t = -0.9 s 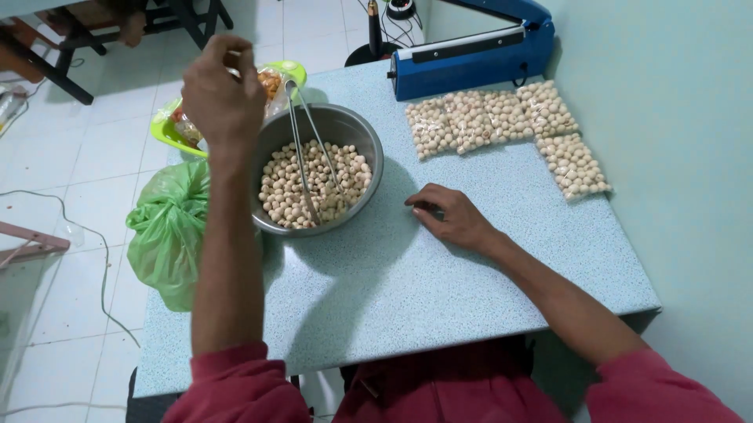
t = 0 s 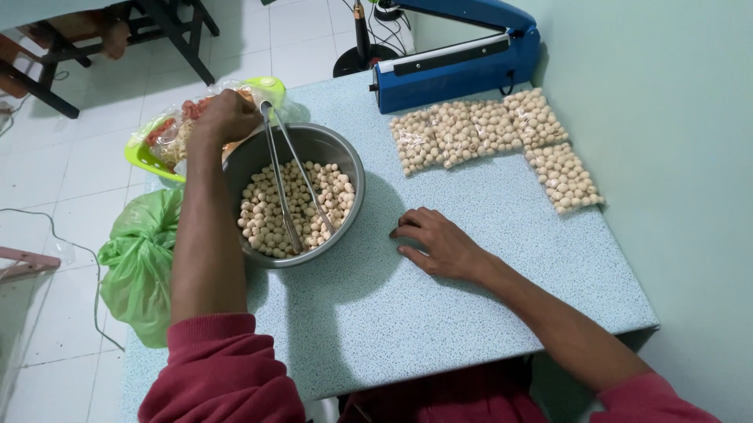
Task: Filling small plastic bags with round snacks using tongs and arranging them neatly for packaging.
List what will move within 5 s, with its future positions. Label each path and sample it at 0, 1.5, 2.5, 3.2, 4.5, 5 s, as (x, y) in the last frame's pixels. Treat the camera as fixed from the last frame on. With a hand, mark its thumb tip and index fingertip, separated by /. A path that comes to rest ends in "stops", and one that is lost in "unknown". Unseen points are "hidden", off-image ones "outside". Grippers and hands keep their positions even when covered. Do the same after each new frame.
small clear plastic bag: hidden (77, 48) (182, 80) (428, 200) (423, 188) (430, 187)
left hand: (263, 122)/(264, 120) (81, 73)/(83, 62) (164, 59)/(175, 84) (429, 190)/(427, 187) (416, 194)/(420, 192) (415, 193)/(416, 199)
right hand: (399, 249)/(396, 239) (403, 247)/(395, 233) (386, 265)/(369, 241) (438, 190)/(432, 195) (427, 207)/(427, 203) (451, 192)/(446, 197)

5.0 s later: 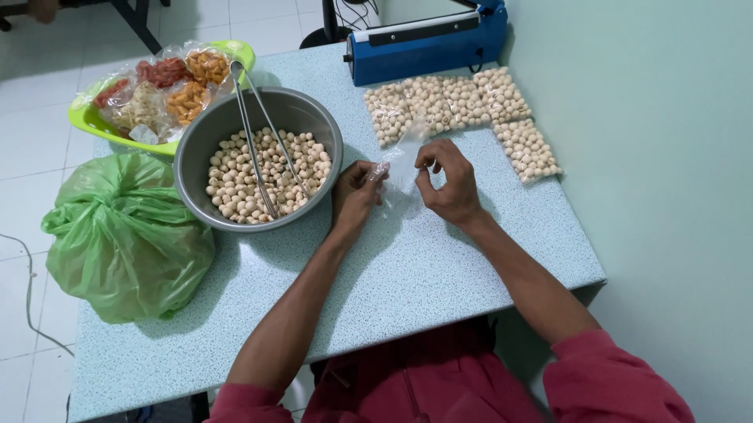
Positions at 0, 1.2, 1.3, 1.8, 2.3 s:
small clear plastic bag: (401, 160) (398, 149) (393, 152) (387, 155) (397, 137)
left hand: (387, 167)/(387, 174) (398, 179)/(392, 177) (392, 185)/(382, 181) (396, 188)/(395, 184) (390, 181)/(394, 184)
right hand: (421, 164)/(418, 168) (403, 173)/(398, 170) (393, 185)/(395, 169) (406, 178)/(401, 163) (410, 171)/(414, 160)

